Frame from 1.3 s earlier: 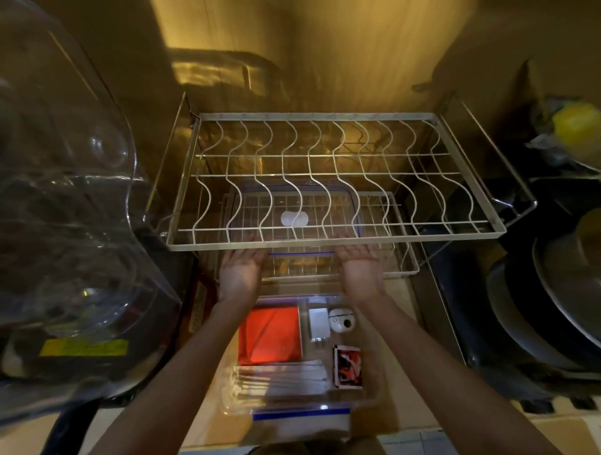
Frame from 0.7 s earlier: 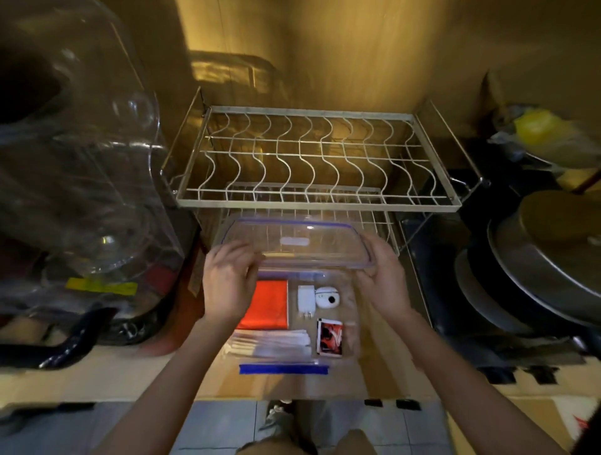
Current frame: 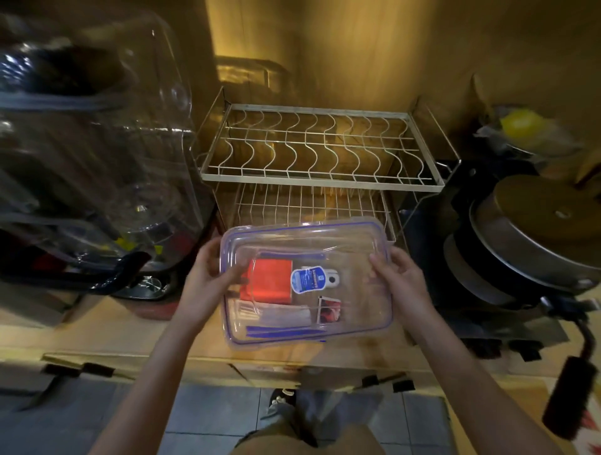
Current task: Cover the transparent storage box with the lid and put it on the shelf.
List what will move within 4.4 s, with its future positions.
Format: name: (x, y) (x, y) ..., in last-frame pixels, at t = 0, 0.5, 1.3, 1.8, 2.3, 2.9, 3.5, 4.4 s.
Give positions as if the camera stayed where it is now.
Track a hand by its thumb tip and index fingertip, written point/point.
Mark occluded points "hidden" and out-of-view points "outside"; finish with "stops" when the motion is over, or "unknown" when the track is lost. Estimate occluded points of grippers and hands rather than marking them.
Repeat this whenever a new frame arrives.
clear plastic lid with blue rim: (306, 281) (294, 276) (289, 284) (291, 289) stops
left hand: (247, 260)/(227, 237) (236, 260)/(232, 259) (237, 272)/(226, 269) (239, 274)/(226, 272) (238, 276)/(230, 280) stops
right hand: (370, 258)/(371, 248) (345, 267)/(352, 253) (340, 276)/(352, 260) (299, 249)/(303, 239) (275, 248)/(301, 261) (275, 250)/(300, 245) (279, 342)/(287, 292) (284, 337)/(278, 305)

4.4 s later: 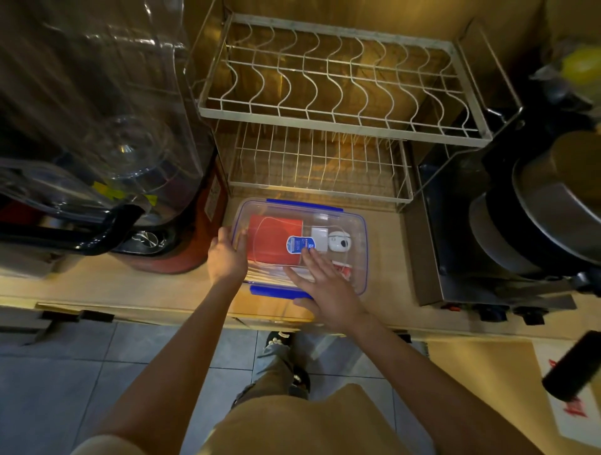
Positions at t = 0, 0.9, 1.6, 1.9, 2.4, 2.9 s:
clear plastic lid with blue rim: (300, 248) (298, 246) (345, 152) (373, 5) (331, 4) outside
transparent storage box with blue clips: (298, 253) (298, 256) (340, 214) (364, 89) (330, 46) (321, 26)
left hand: (243, 230)/(230, 233) (246, 225)/(233, 238) (240, 122)/(225, 157) outside outside outside
right hand: (292, 297)/(286, 263) (346, 251)/(353, 253) (449, 159)/(451, 168) outside/(497, 39) outside/(417, 31) outside/(408, 16)

